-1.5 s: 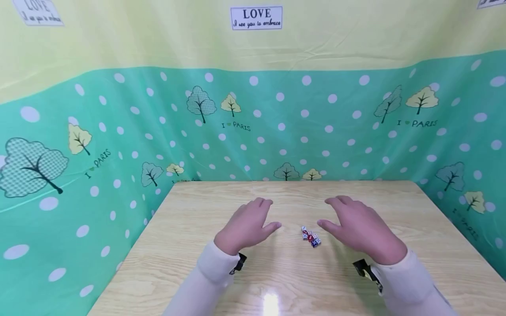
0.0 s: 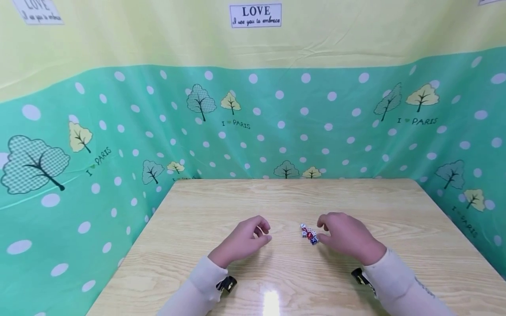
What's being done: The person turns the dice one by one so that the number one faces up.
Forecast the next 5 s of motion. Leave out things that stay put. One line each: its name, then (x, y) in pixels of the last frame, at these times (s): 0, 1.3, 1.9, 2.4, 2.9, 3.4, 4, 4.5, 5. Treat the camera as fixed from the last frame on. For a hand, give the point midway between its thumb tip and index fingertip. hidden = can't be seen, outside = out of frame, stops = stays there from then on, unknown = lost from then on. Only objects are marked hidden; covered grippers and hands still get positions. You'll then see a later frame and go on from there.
blue die: (314, 241) (314, 241) (315, 244) (315, 250) (315, 251) (313, 252) (307, 255) stops
left hand: (267, 236) (249, 222) (257, 231) (268, 240) (266, 236) (258, 229) (251, 226) (251, 227) (258, 237)
right hand: (317, 235) (314, 246) (316, 250) (314, 254) (312, 257) (311, 256) (306, 260) stops

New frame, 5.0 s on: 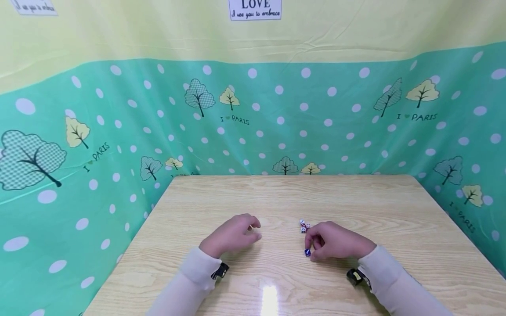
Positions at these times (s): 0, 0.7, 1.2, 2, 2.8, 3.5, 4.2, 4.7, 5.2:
left hand: (258, 233) (273, 250) (266, 235) (259, 229) (253, 230) (275, 252) (271, 243) (265, 238) (265, 238)

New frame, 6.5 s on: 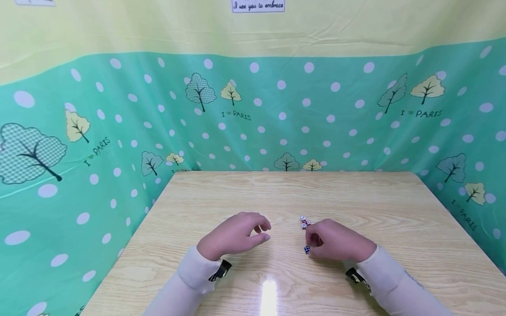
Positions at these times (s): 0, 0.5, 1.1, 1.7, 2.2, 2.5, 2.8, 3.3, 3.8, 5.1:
blue die: (307, 249) (307, 247) (306, 246) (307, 246) (303, 249) (301, 249) (301, 251) (301, 252) (297, 251) (285, 251)
left hand: (267, 236) (259, 232) (248, 226) (260, 236) (274, 244) (271, 236) (266, 231) (262, 231) (258, 230) (272, 247)
right hand: (308, 253) (305, 255) (304, 251) (306, 253) (301, 252) (300, 254) (300, 256) (301, 257) (297, 256) (304, 228)

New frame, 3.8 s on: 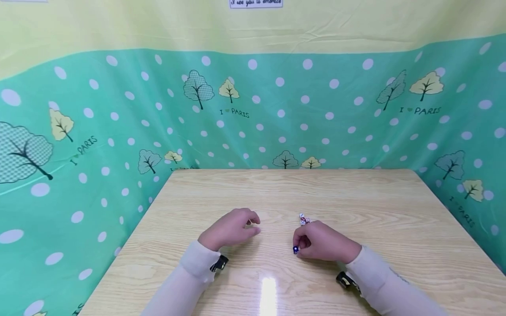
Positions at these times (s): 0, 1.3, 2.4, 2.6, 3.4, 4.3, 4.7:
blue die: (296, 249) (283, 250) (283, 247) (276, 242) (240, 221) (238, 224) (244, 231)
left hand: (257, 229) (271, 246) (279, 250) (271, 245) (236, 225) (235, 227) (240, 236)
right hand: (296, 255) (303, 226) (319, 217) stops

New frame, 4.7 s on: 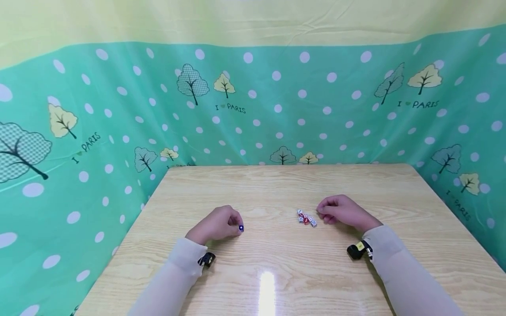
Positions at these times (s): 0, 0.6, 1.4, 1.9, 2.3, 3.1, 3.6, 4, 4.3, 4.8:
blue die: (241, 228) (253, 242) (260, 250) stops
white die: (314, 223) (314, 223) (314, 222) (308, 227) (301, 242) (301, 246) (300, 247) (300, 245) (299, 243) (302, 241)
left hand: (237, 233) (249, 248) (256, 255) stops
right hand: (317, 211) (316, 213) (313, 225) (306, 230) (299, 245) (303, 248) (300, 252) (299, 249) (300, 247) (303, 245)

